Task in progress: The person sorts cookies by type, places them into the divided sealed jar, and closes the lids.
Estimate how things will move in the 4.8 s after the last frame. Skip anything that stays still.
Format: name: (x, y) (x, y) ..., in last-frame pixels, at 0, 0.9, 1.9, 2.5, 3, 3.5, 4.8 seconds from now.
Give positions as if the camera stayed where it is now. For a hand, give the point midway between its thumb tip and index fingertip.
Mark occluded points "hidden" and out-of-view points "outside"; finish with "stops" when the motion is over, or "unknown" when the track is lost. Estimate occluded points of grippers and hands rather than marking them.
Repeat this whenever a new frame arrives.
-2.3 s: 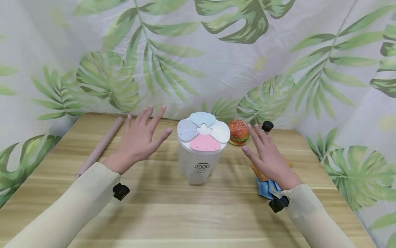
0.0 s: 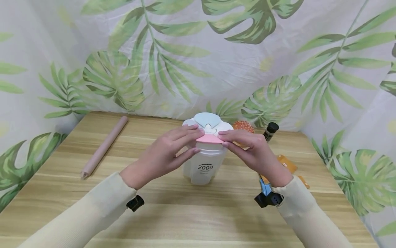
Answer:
orange cookie packet: (264, 174) (264, 174) (264, 174) (264, 174) (262, 172) (265, 172) (229, 129)
right hand: (215, 143) (216, 129) (238, 132) (254, 166) (253, 167) (255, 164) (229, 126)

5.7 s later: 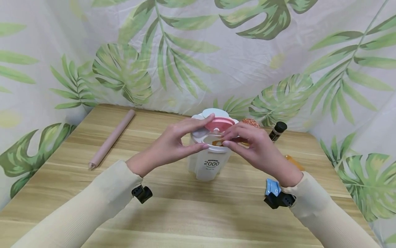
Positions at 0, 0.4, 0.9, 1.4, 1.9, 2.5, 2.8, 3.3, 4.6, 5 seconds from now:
orange cookie packet: (218, 143) (212, 158) hidden hidden hidden hidden hidden hidden hidden hidden
orange cookie packet: (296, 163) (296, 163) (296, 163) (296, 163) (296, 163) (290, 160) (292, 163) (293, 160) (259, 128) (237, 127)
right hand: (217, 145) (216, 149) (222, 145) (267, 138) (282, 157) (282, 158) (282, 158) (282, 151) (255, 121) (236, 123)

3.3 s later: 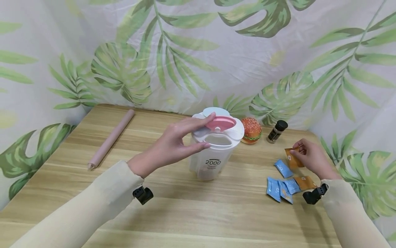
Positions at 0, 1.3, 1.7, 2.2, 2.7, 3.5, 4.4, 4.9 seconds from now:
orange cookie packet: (294, 158) (258, 126) (236, 126) (221, 137) (216, 141) hidden hidden hidden
right hand: (283, 150) (255, 119) (236, 122) (219, 137) (215, 148) (215, 148) (277, 157) unknown

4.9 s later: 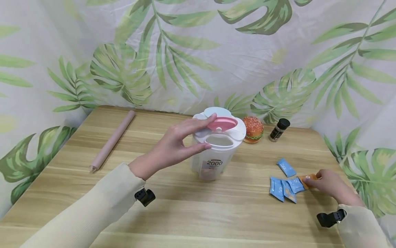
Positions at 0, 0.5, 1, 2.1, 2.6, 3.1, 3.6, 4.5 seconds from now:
orange cookie packet: (311, 180) (314, 179) (316, 176) (284, 138) (254, 127) (225, 138) (221, 143) hidden

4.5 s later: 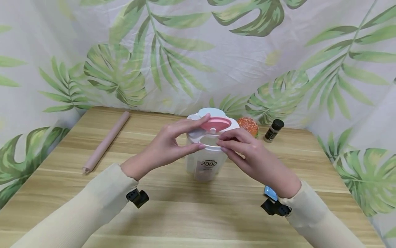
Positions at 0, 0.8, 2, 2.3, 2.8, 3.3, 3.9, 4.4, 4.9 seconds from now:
left hand: (199, 133) (199, 132) (196, 139) (196, 141) (196, 142) (196, 139) (169, 138) (175, 144) (176, 129)
right hand: (214, 149) (218, 121) (216, 143) (217, 147) (216, 149) (217, 145) (236, 129) (231, 135) (232, 146)

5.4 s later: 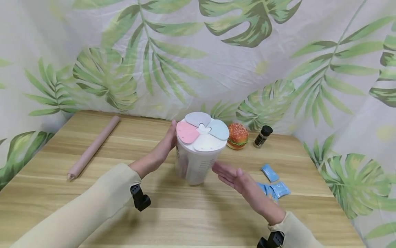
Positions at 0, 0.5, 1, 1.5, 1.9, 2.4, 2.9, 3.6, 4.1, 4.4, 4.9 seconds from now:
left hand: (171, 121) (172, 120) (171, 121) (161, 112) (183, 142) (184, 148) (184, 146) (188, 138) stops
right hand: (218, 164) (215, 169) (212, 172) (215, 170) (210, 153) (204, 150) (205, 148) (208, 133) (207, 128) (208, 128) (230, 133)

